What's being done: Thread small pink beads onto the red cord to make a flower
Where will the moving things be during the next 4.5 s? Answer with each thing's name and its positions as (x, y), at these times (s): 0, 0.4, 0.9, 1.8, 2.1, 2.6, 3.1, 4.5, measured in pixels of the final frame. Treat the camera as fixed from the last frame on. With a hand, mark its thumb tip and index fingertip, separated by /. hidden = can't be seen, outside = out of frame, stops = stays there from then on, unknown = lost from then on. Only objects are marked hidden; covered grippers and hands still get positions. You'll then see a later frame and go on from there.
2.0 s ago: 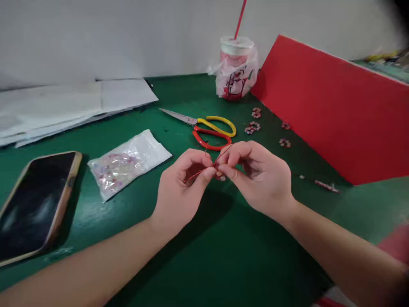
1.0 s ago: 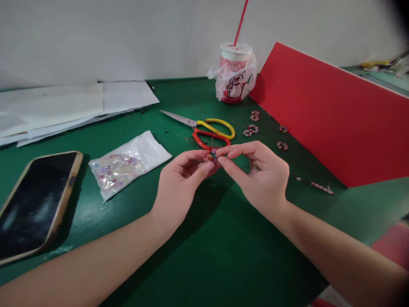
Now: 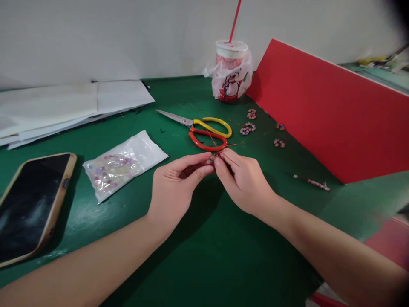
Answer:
left hand: (213, 167)/(211, 154) (213, 166)/(212, 158) (213, 168)/(213, 163) (208, 161)/(207, 152) (214, 169)/(213, 160) (217, 173)/(215, 166) (216, 170)/(209, 154) (212, 168)/(210, 170)
right hand: (217, 162)/(223, 173) (218, 164)/(234, 176) (220, 168)/(235, 179) (211, 166)/(209, 151) (218, 156)/(213, 149) (219, 151)/(212, 153) (221, 155)/(220, 152) (215, 164)/(210, 168)

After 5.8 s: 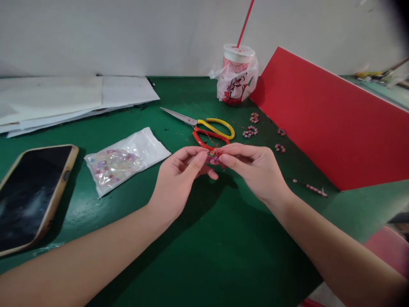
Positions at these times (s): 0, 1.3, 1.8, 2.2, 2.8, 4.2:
pink bead flower on red cord: (215, 157) (217, 164) (218, 172) (218, 176) (222, 165) (218, 168)
left hand: (207, 154)/(209, 154) (216, 163)/(218, 162) (220, 166)/(217, 167) (223, 171)/(216, 170) (215, 161)/(210, 158) (216, 167)/(216, 174)
right hand: (221, 160)/(217, 152) (225, 163)/(216, 164) (224, 166)/(219, 173) (222, 175)/(227, 183) (231, 164)/(226, 166) (229, 167)/(223, 172)

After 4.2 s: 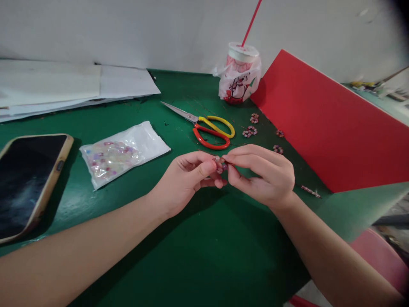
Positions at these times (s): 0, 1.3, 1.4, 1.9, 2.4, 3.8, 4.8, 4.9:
pink bead flower on red cord: (220, 165) (225, 160) (226, 161) (224, 166) (220, 176) (219, 160) stops
left hand: (219, 162)/(218, 170) (221, 163)/(225, 165) (221, 161)/(226, 162) (219, 170)/(220, 164) (218, 173)/(219, 173) (219, 160)/(213, 148) (216, 160)/(213, 153) (216, 160)/(212, 152)
right hand: (231, 164)/(226, 168) (238, 161)/(227, 160) (238, 159)/(228, 159) (235, 166)/(232, 168) (226, 176)/(225, 179) (226, 168)/(234, 156) (223, 173)/(214, 154) (224, 171)/(212, 154)

